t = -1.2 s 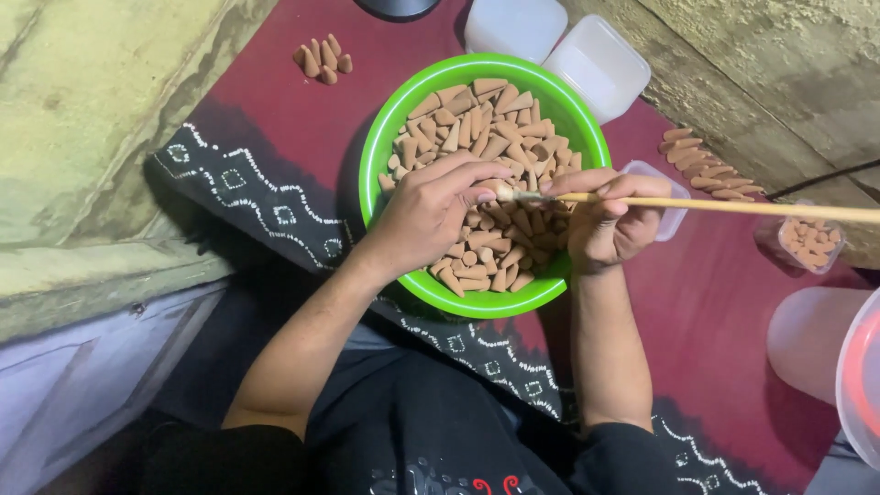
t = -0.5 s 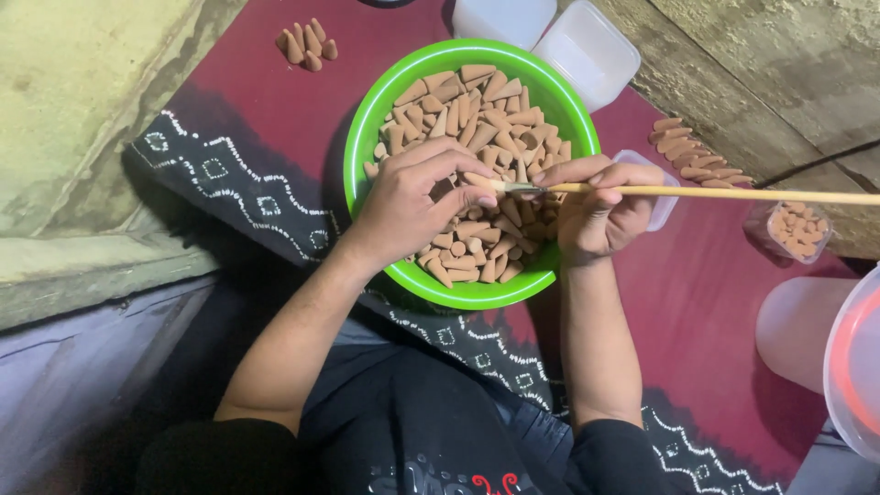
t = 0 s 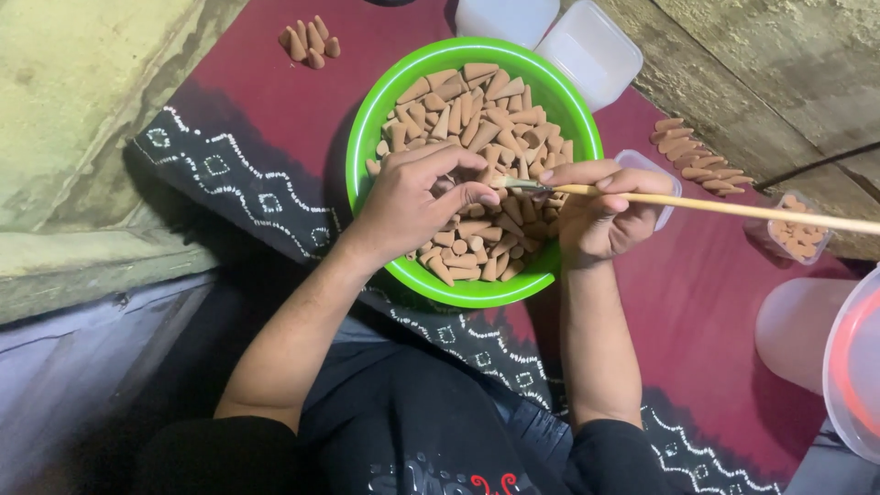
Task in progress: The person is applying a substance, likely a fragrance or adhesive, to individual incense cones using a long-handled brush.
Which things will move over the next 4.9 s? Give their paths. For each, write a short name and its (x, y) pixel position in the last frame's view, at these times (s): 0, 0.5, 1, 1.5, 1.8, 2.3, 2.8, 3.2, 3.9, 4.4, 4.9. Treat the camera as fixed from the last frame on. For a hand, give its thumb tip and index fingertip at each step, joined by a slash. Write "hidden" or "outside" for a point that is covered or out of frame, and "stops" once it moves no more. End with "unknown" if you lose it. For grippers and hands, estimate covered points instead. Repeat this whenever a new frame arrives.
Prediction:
long wooden-handled paintbrush: (687, 203) (690, 195) (690, 210) (692, 197) (691, 199) (691, 211) (690, 191) (690, 198) (690, 195) (691, 177) (694, 201)
left hand: (496, 188)/(487, 167) (490, 170)/(497, 170) (479, 168)/(500, 160) (488, 170)/(499, 160) (493, 176)/(491, 165) (496, 188)/(484, 180) (499, 184)/(491, 175) (477, 172)/(493, 151) (469, 171)/(497, 137) (484, 176)/(488, 154) (484, 171)/(482, 163)
right hand: (630, 211)/(606, 190) (615, 209)/(593, 190) (628, 207)/(603, 183) (610, 204)/(587, 186) (607, 207)/(585, 188) (631, 207)/(604, 184) (621, 204)/(592, 191) (630, 203)/(602, 183) (623, 195)/(593, 180) (611, 194)/(586, 186) (622, 195)/(594, 180)

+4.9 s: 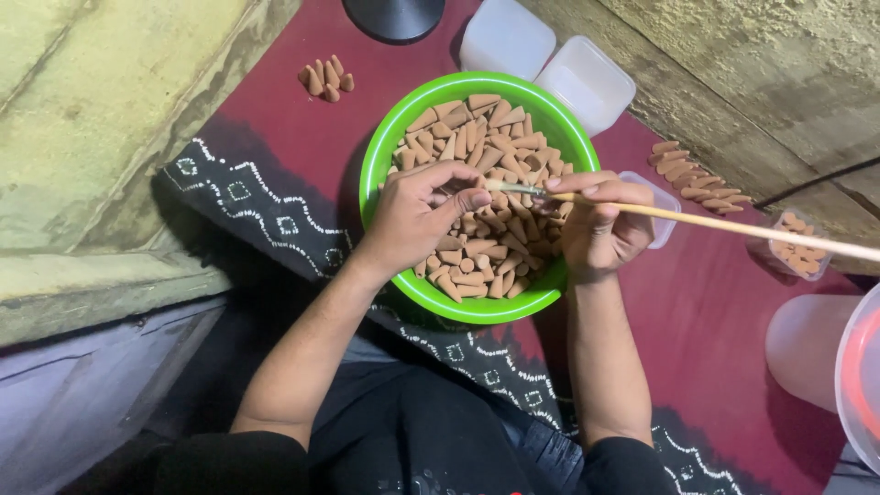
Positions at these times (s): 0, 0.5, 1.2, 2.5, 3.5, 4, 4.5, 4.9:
long wooden-handled paintbrush: (685, 217) (689, 201) (679, 224) (677, 227) (667, 224) (664, 244) stops
small tan incense cone: (483, 184) (478, 192) (475, 192) (474, 182) (462, 190) (461, 179) stops
left hand: (487, 191)/(485, 184) (472, 180)/(498, 170) (467, 181)/(495, 167) (469, 178)/(489, 164) (479, 180)/(468, 170) (463, 165)/(469, 156) (458, 164)/(471, 148) (457, 167)/(472, 148)
right hand: (617, 212)/(590, 199) (591, 205)/(570, 198) (588, 210)/(566, 198) (598, 213)/(574, 201) (592, 218)/(566, 211) (578, 226)/(558, 209) (578, 225)/(556, 204) (563, 214)/(545, 198)

